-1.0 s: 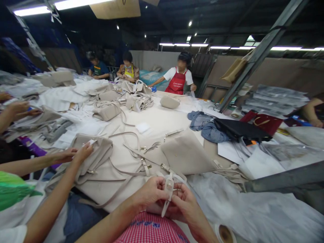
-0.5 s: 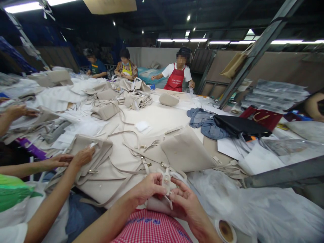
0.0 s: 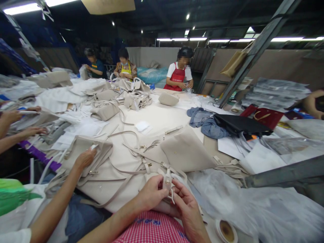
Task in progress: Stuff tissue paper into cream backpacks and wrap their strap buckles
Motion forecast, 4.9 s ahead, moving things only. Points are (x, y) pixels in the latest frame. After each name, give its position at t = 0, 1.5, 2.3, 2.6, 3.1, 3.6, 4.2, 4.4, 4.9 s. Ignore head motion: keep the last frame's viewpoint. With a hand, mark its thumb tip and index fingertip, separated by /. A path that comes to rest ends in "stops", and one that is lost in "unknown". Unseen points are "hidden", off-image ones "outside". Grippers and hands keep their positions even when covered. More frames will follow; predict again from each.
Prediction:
cream backpack with strap tag: (165, 203) (167, 203) (166, 203) (165, 202) (168, 195) (174, 199) (175, 198) (176, 195) (175, 179)
left hand: (169, 193)/(170, 189) (159, 185)/(163, 187) (170, 186)/(171, 190) (172, 181)/(171, 185) (170, 202)/(165, 206) (180, 196)/(182, 190) (184, 180)/(182, 181) (184, 172)/(181, 176) (173, 154)/(172, 160)
right hand: (172, 192)/(172, 180) (172, 189)/(177, 189) (170, 190)/(176, 194) (173, 200)/(177, 200) (165, 215)/(165, 205) (185, 229)/(180, 220) (175, 228)/(178, 232) (176, 216)/(176, 219) (179, 202)/(173, 199)

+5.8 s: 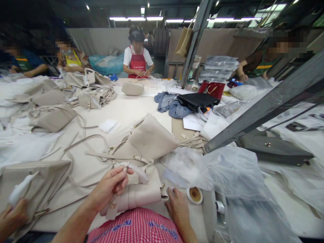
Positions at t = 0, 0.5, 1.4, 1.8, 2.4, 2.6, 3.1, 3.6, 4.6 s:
cream backpack with strap tag: (137, 191) (131, 195) (109, 217) (110, 216) (105, 219) (106, 218) (113, 214) (109, 217) (107, 217)
white tissue paper sheet: hidden (184, 204) (135, 198) (139, 196) (145, 199) (142, 207) (140, 209) (132, 200) (126, 205)
left hand: (128, 171)/(132, 174) (128, 176)/(130, 176) (125, 189)/(123, 183) (126, 189)/(123, 183) (120, 180)/(123, 184) (119, 176)/(120, 182) (122, 167)/(122, 173) (121, 168)/(121, 177) (124, 183)/(122, 184)
right hand: (172, 202)/(169, 191) (190, 201)/(188, 193) (141, 186)/(142, 177) (146, 194)/(149, 189) (152, 193)/(151, 189) (148, 198)/(147, 201) (146, 199)/(146, 190) (143, 208)/(142, 192) unknown

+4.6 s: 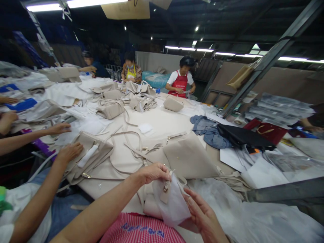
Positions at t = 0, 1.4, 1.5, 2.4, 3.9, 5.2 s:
cream backpack with strap tag: (154, 201) (159, 200) (158, 202) (161, 201) (163, 201) (170, 200)
white tissue paper sheet: (172, 201) (174, 201) (173, 202) (177, 206) (183, 213) (203, 212)
left hand: (173, 181)/(168, 181) (168, 184)/(165, 187) (170, 192)/(168, 194) (168, 198)/(164, 189) (178, 197)/(174, 200) (191, 204)/(185, 197)

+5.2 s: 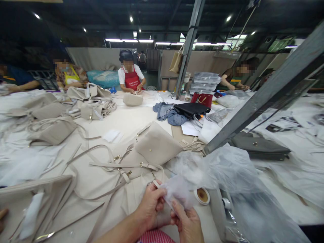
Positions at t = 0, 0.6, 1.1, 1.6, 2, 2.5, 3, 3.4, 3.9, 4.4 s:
cream backpack with strap tag: (149, 201) (145, 203) (146, 204) (142, 206) (142, 206) (144, 205) stops
white tissue paper sheet: (177, 192) (161, 194) (159, 198) (155, 202) (155, 196) (156, 191) (153, 201) (153, 201) (152, 197) (153, 197)
left hand: (166, 192)/(161, 188) (161, 189)/(159, 183) (156, 188)/(153, 186) (154, 190)/(155, 185) (154, 190)/(151, 194) (153, 186)/(151, 186) (154, 194)/(154, 194) (149, 187)/(149, 194) (150, 186)/(148, 192) (150, 187)/(147, 192)
right hand: (173, 200)/(171, 198) (167, 206)/(162, 198) (180, 194)/(179, 191) (159, 194)/(160, 189) (157, 191)/(163, 187) (160, 203)/(165, 199) (153, 191)/(154, 194) (152, 189)/(155, 193) (151, 192)/(149, 191) (150, 191)/(150, 192)

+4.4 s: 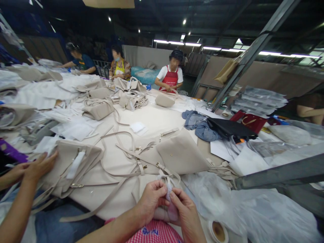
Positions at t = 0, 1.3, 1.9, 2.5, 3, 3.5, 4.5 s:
cream backpack with strap tag: (161, 201) (180, 207) (169, 203) (159, 198) (160, 197) (158, 198) (158, 200)
white tissue paper sheet: (171, 200) (171, 209) (164, 206) (163, 195) (163, 196) (155, 204) (161, 194)
small piece of clear tape: hidden outside (206, 237) (165, 193) (164, 194) hidden hidden
left hand: (171, 189)/(165, 192) (179, 200)/(174, 199) (173, 196)/(168, 201) (164, 193)/(163, 199) (163, 191)/(162, 196) (162, 198)/(154, 188) (160, 198)/(166, 202)
right hand: (170, 193)/(168, 193) outside unknown

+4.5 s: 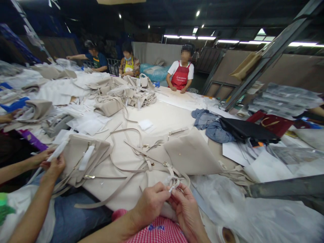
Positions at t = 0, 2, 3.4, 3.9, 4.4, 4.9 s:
cream backpack with strap tag: (167, 198) (175, 198) (147, 178) (157, 185) (164, 205) (159, 195)
left hand: (169, 197)/(174, 201) (167, 182)/(162, 192) (164, 207)/(162, 215) (147, 186)/(148, 192) (158, 191)/(152, 196) (152, 180)/(148, 183)
right hand: (172, 189)/(175, 184) (203, 215)/(201, 210) (152, 188)/(155, 189) (145, 190)/(153, 191) (199, 203)/(196, 205) (223, 198)/(217, 194)

